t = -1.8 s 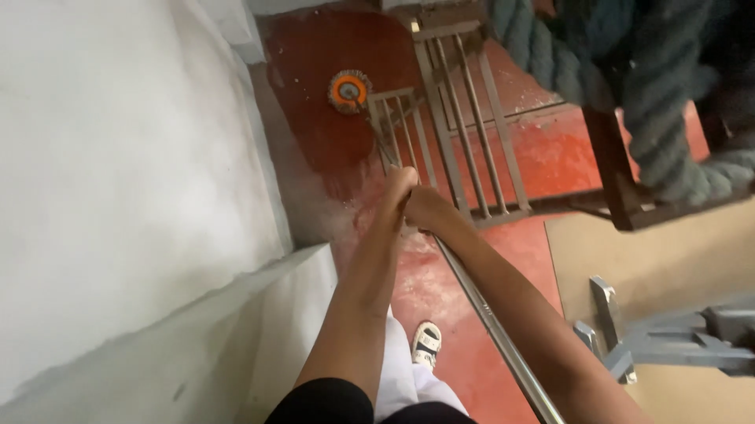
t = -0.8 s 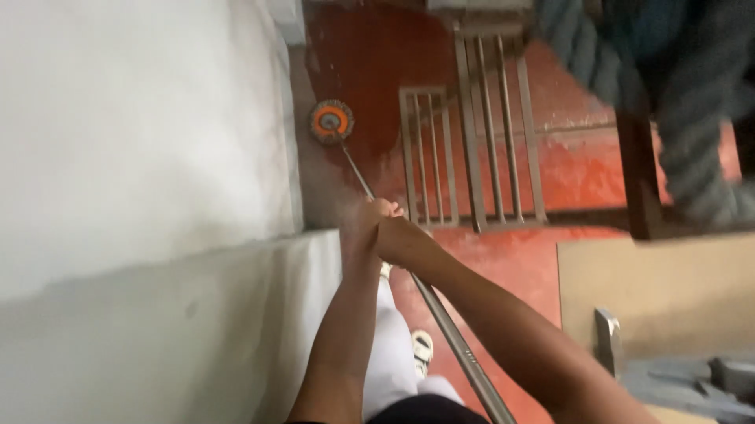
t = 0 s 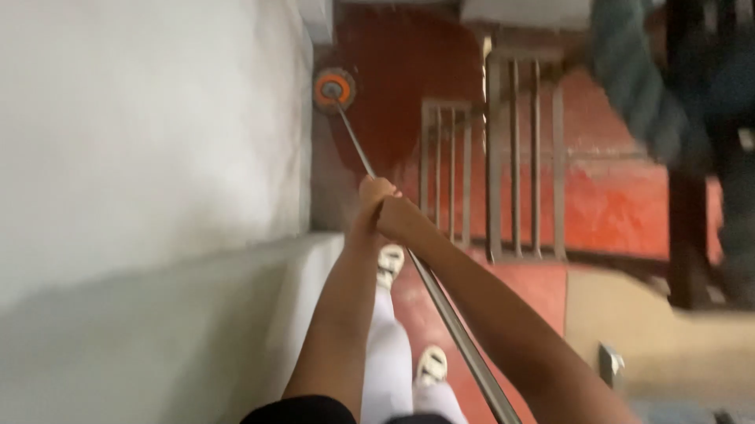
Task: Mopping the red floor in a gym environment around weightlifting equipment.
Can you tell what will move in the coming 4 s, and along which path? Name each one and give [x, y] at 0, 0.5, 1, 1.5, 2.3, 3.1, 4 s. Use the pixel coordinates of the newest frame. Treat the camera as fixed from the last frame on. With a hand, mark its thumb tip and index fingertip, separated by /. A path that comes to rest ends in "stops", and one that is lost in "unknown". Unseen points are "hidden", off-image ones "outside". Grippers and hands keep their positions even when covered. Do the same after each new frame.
orange round-head mop with metal handle: [334, 90] [342, 187] [333, 91] [356, 143] [382, 244] [416, 286] [477, 397]
left hand: [388, 177]/[388, 179] [397, 257]/[404, 254] [387, 175]/[384, 162] [423, 224]/[428, 222] [426, 340]/[418, 344] [443, 376]/[440, 358] outside
right hand: [388, 246]/[391, 245] [408, 306]/[411, 300] [407, 184]/[409, 191] [430, 278]/[425, 265] [417, 414]/[418, 402] outside outside

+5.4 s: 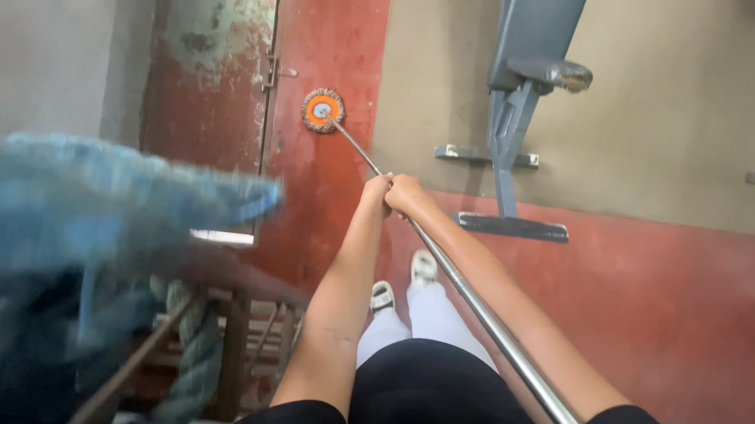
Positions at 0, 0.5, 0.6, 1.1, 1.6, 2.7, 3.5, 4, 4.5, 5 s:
orange round-head mop with metal handle: [323, 111] [319, 0] outside outside outside outside outside outside outside outside
left hand: [391, 173]/[399, 180] [390, 80]/[396, 86] [391, 60]/[397, 66] outside outside outside outside outside outside outside
right hand: [405, 197]/[400, 197] [396, 68]/[392, 76] [394, 41]/[392, 52] outside outside outside outside outside outside outside

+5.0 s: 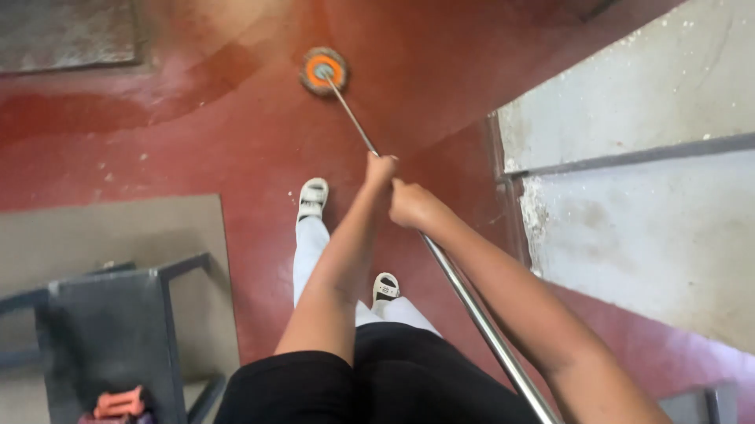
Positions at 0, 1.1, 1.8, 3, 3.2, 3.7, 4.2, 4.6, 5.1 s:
orange round-head mop with metal handle: [324, 72] [20, 168] [189, 227] [71, 160] [77, 154] [178, 155] [54, 144] outside outside
left hand: [394, 160]/[387, 156] [152, 220]/[148, 221] [311, 253]/[305, 250] [213, 182]/[209, 180] [224, 162]/[221, 164] [297, 138]/[292, 140] [205, 127]/[197, 137] [49, 131]/[47, 135] outside
right hand: [398, 202]/[398, 187] [104, 300]/[115, 289] [327, 328]/[318, 294] [193, 233]/[212, 215] [222, 208]/[226, 185] [342, 143]/[327, 137] [213, 118]/[216, 121] outside outside

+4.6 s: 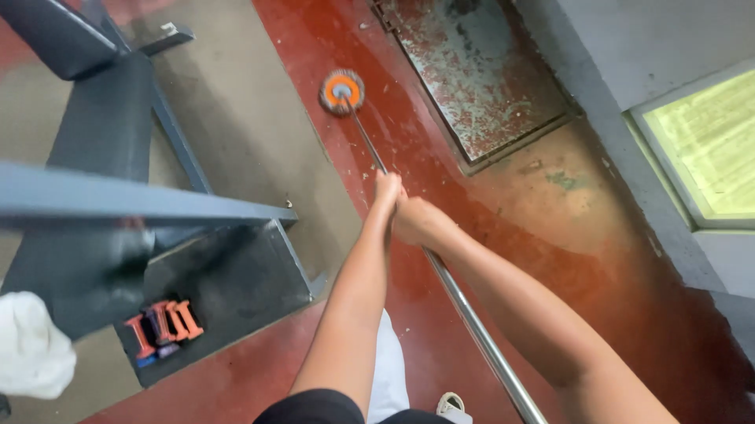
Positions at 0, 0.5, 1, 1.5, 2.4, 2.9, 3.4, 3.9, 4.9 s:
orange round-head mop with metal handle: [342, 92] [323, 40] [400, 182] [414, 274] [271, 6] outside [350, 146] [459, 305] outside
left hand: [395, 178]/[391, 175] [386, 132]/[375, 126] [453, 257]/[431, 240] [467, 335]/[459, 325] [340, 98]/[333, 95] [340, 88]/[336, 84] [402, 224]/[396, 220] [470, 367]/[468, 355] outside
right hand: [403, 223]/[408, 205] [392, 157]/[396, 153] [486, 324]/[481, 296] outside/[503, 402] [337, 121]/[343, 115] [337, 101]/[346, 99] [415, 288]/[420, 272] outside outside

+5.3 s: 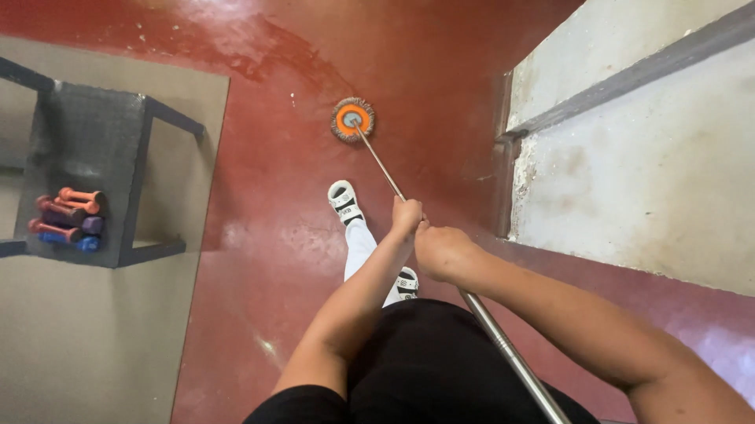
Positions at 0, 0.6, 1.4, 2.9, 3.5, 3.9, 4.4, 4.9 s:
orange round-head mop with metal handle: [353, 120] outside outside outside [311, 20] [304, 132] [370, 20] outside
left hand: [418, 203]/[412, 198] [349, 75]/[347, 70] [295, 83]/[291, 82] [342, 4]/outside [336, 142]/[340, 136] [319, 235]/[327, 230] [375, 137]/[377, 131] [415, 35]/[420, 31]
right hand: [433, 251]/[432, 228] [325, 83]/[332, 80] [239, 90]/[253, 91] outside [276, 153]/[290, 153] [266, 284]/[278, 274] [340, 149]/[345, 150] [403, 9]/[406, 15]

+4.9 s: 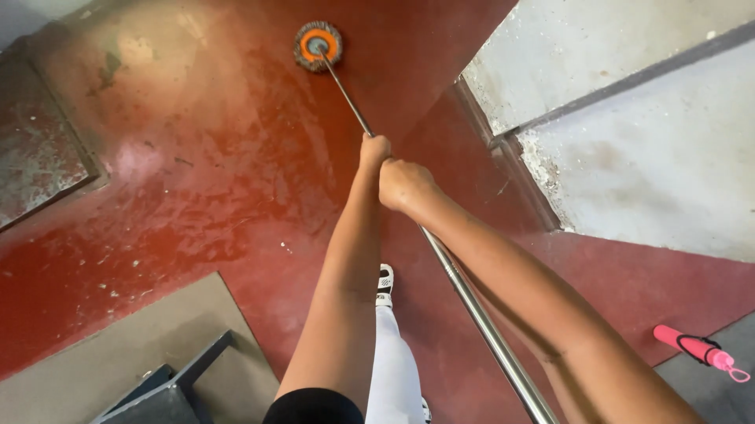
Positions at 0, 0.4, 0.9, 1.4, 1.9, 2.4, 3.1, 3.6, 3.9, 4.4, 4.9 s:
orange round-head mop with metal handle: [319, 46] [340, 76] [438, 260] [488, 294] [426, 106] [399, 9] [484, 166] [558, 288] [539, 245] [485, 92] [474, 76]
left hand: [381, 144]/[380, 133] [396, 165]/[392, 156] [486, 302]/[478, 294] [529, 343]/[516, 320] [471, 188]/[459, 175] [448, 110]/[442, 100] [515, 240]/[509, 230] [579, 335]/[563, 317] [565, 299]/[533, 279] [515, 175]/[501, 166] [508, 166]/[510, 155]
right hand: [393, 185]/[395, 180] [414, 222]/[416, 216] outside/[539, 411] outside [516, 249]/[512, 243] [476, 134]/[476, 134] [577, 315]/[569, 299] outside [640, 400]/[633, 390] [567, 228]/[562, 225] [560, 217]/[556, 206]

